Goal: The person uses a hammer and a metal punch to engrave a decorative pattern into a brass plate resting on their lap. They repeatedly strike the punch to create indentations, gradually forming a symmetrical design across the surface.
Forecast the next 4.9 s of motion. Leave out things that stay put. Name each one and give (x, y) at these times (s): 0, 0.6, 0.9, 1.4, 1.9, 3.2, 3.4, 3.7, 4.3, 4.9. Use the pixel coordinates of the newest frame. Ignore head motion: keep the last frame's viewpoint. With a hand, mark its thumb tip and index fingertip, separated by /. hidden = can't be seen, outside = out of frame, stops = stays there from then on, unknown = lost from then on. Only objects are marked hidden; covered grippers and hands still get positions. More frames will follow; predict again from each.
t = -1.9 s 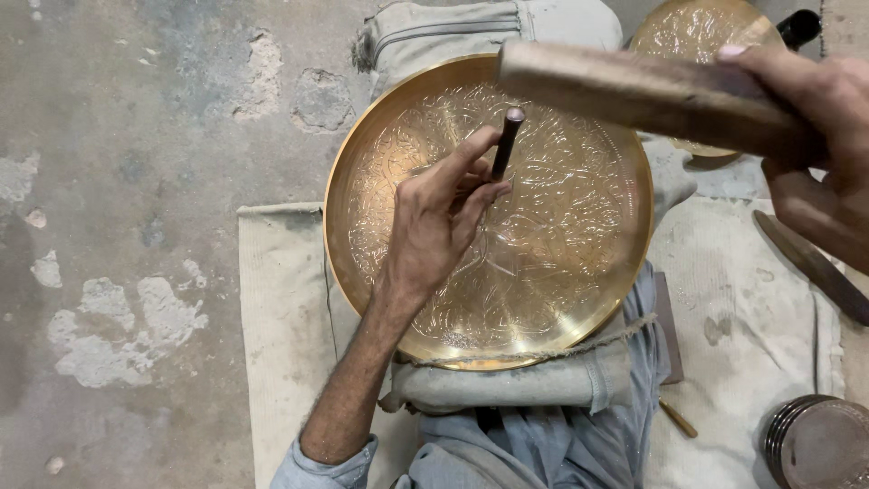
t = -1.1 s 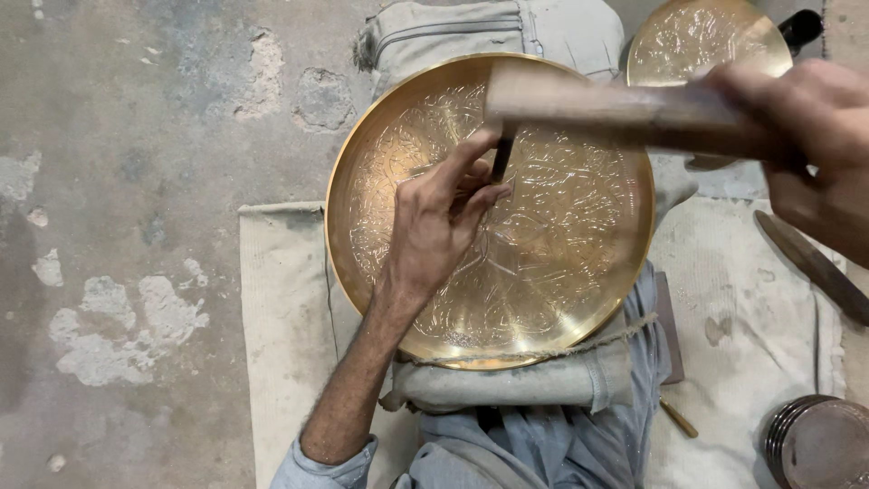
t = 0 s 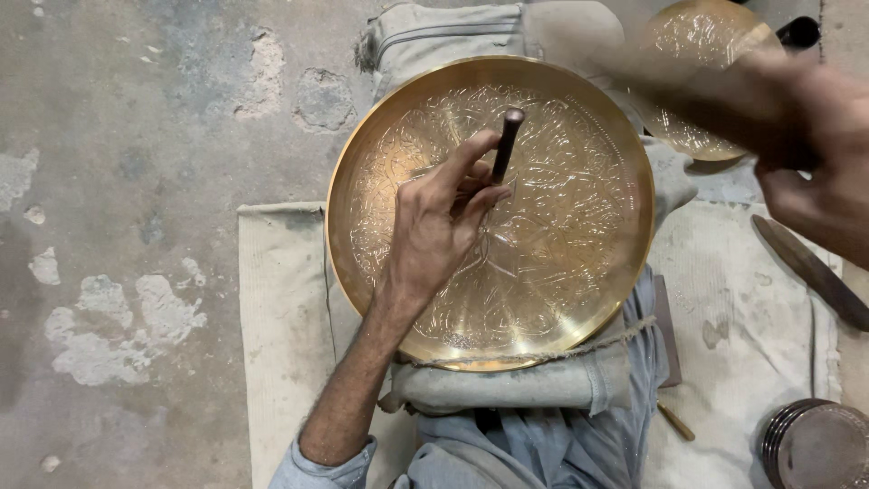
wooden mallet stick: (686, 88) (760, 68) (695, 83) (674, 51) (647, 100) (682, 77) (640, 82) (651, 68) (626, 100) (716, 67)
right hand: (764, 152)/(740, 58) (748, 129)/(743, 51) (766, 146)/(729, 72) (758, 100)/(732, 36) (772, 127)/(735, 52) (731, 141)/(712, 63) (762, 127)/(728, 52) (760, 127)/(718, 54) (749, 123)/(708, 56) (729, 146)/(716, 58)

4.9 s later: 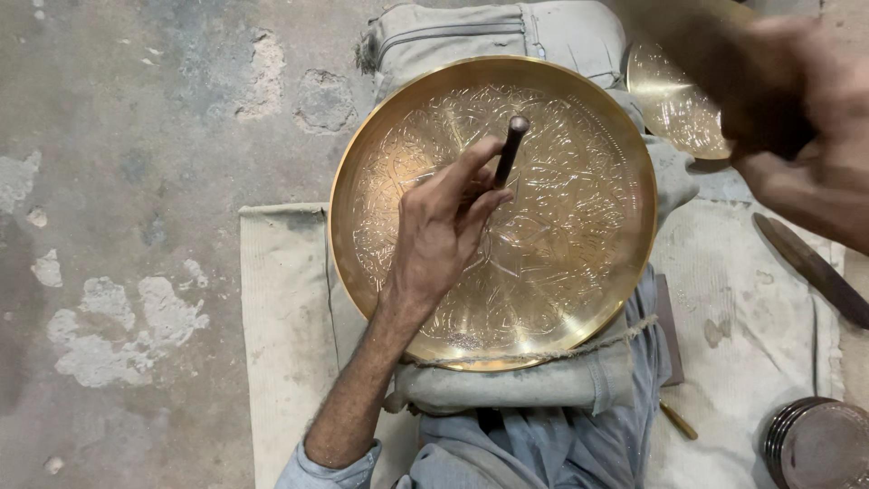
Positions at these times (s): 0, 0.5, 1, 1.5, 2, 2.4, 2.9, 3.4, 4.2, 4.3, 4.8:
dark metal punch: (506, 159) (503, 161) (497, 147) (501, 146) (374, 154) (500, 136) (541, 160) (546, 170) stops
wooden mallet stick: (717, 65) (642, 116) (653, 78) (722, 52) (805, 268) (772, 312) (787, 199) (683, 168) (720, 161) (656, 178) (661, 171)
left hand: (506, 190)/(501, 144) (498, 179)/(494, 134) (499, 180)/(494, 128) (502, 178)/(495, 127) (404, 181)/(371, 134) (495, 171)/(500, 114) (512, 187)/(546, 140) (513, 187)/(554, 149) (511, 194)/(551, 160) (511, 194)/(551, 157) (508, 192)/(548, 151)
right hand: (730, 145)/(717, 57) (754, 141)/(730, 76) (746, 134)/(728, 49) (725, 126)/(702, 25) (719, 286)/(762, 272) (660, 314)/(675, 312) (694, 277)/(718, 270) (700, 230)/(737, 199) (703, 225)/(732, 190) (708, 227)/(724, 191) (708, 219)/(729, 182)

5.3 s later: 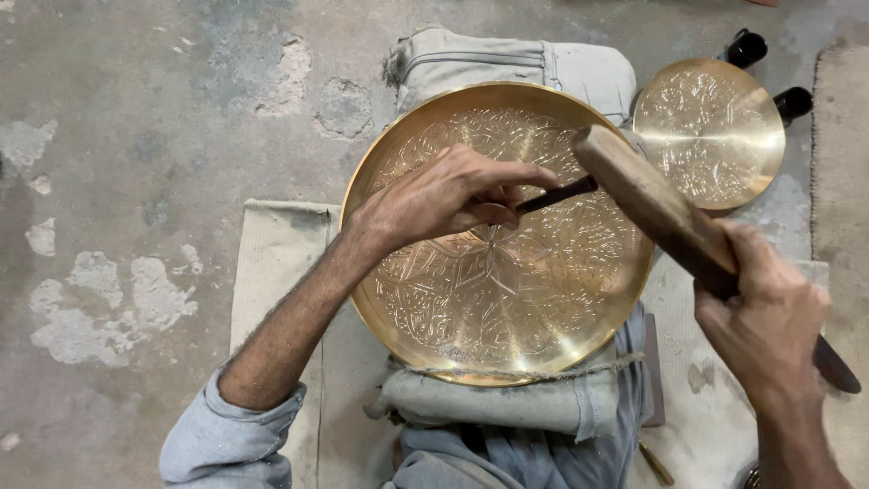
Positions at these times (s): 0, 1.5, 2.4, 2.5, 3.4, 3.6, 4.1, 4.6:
wooden mallet stick: (657, 208) (794, 172) (662, 211) (722, 200) (808, 185) (684, 206) (668, 202) (658, 224)
right hand: (699, 262)/(720, 232) (687, 262)/(712, 244) (721, 277)/(726, 239) (701, 267)/(729, 240) (706, 266)/(785, 213) (700, 265)/(751, 215) (702, 281)/(738, 223) (690, 303)/(715, 242)

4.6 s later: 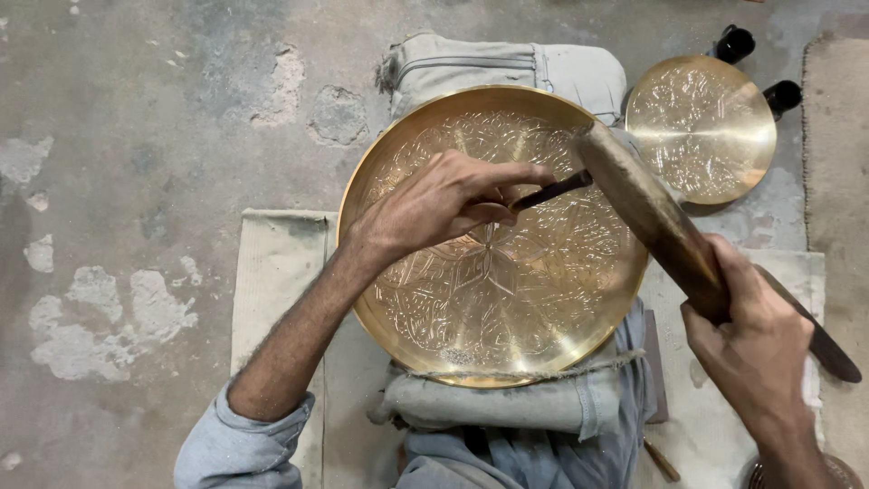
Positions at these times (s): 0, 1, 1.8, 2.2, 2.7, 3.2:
wooden mallet stick: (654, 220) (654, 214) (662, 224) (692, 225) (702, 248) (801, 198)
right hand: (690, 298)/(712, 236) (689, 288)/(711, 259) (696, 299)/(723, 263) (699, 287)/(734, 253) (692, 292)/(707, 257) (705, 270)/(739, 251)

